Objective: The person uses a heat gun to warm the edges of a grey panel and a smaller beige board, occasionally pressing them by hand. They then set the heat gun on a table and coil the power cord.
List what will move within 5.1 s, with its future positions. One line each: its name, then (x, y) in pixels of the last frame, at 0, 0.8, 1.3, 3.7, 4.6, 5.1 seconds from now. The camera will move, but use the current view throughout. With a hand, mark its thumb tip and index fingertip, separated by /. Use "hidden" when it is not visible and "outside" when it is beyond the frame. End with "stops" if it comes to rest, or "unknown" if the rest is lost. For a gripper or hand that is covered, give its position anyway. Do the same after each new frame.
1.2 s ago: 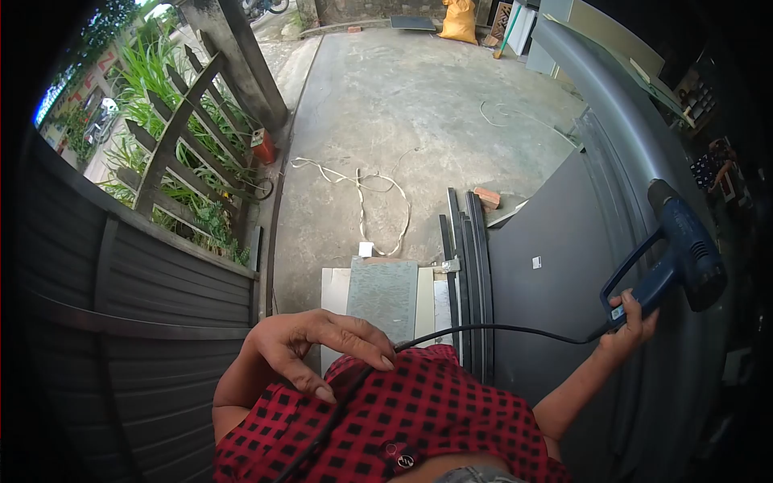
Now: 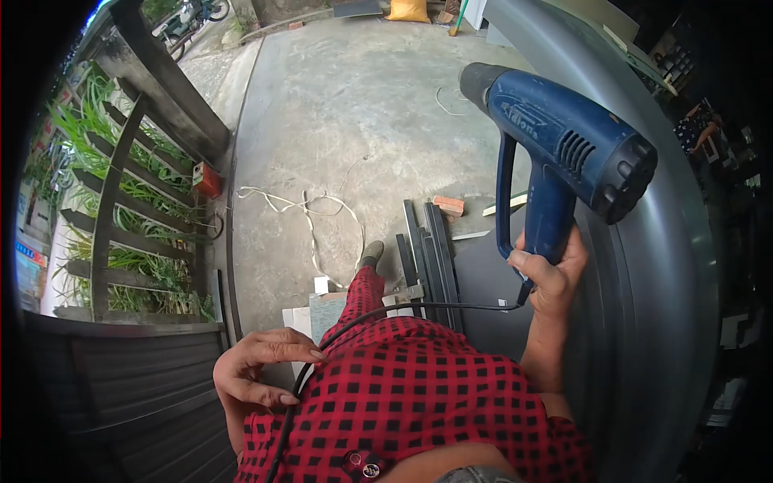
blue heat gun: (558, 151) (419, 20) hidden (619, 1) (588, 21) (590, 28)
black power cord: (356, 322) (359, 44) hidden (573, 3) (567, 13) (580, 32)
left hand: (290, 407)/(313, 358) (251, 44)/(261, 45) unknown
right hand: (520, 251)/(531, 217) (407, 41)/(413, 38) unknown

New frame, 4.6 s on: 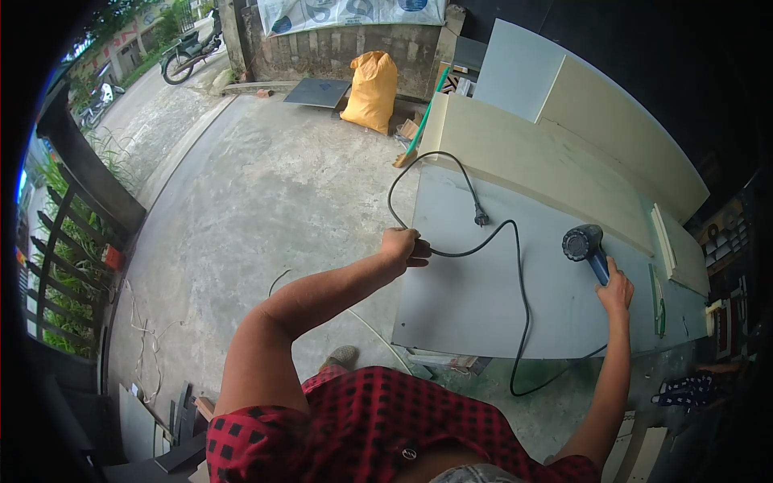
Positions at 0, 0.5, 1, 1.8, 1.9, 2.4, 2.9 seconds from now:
blue heat gun: (587, 246) (589, 259) stops
black power cord: (489, 239) (508, 306) (494, 296) stops
left hand: (419, 231)/(423, 235) (480, 287)/(481, 297) (385, 268)/(386, 278) (313, 373)/(311, 371) (312, 380)/(310, 377) (290, 402)/(289, 401) (260, 400)/(255, 399)
right hand: (601, 287)/(612, 255) (591, 296)/(607, 272) (579, 294)/(602, 280) (562, 287)/(585, 268) (550, 290)/(573, 268) (411, 356)/(413, 317) (285, 365)/(279, 355)

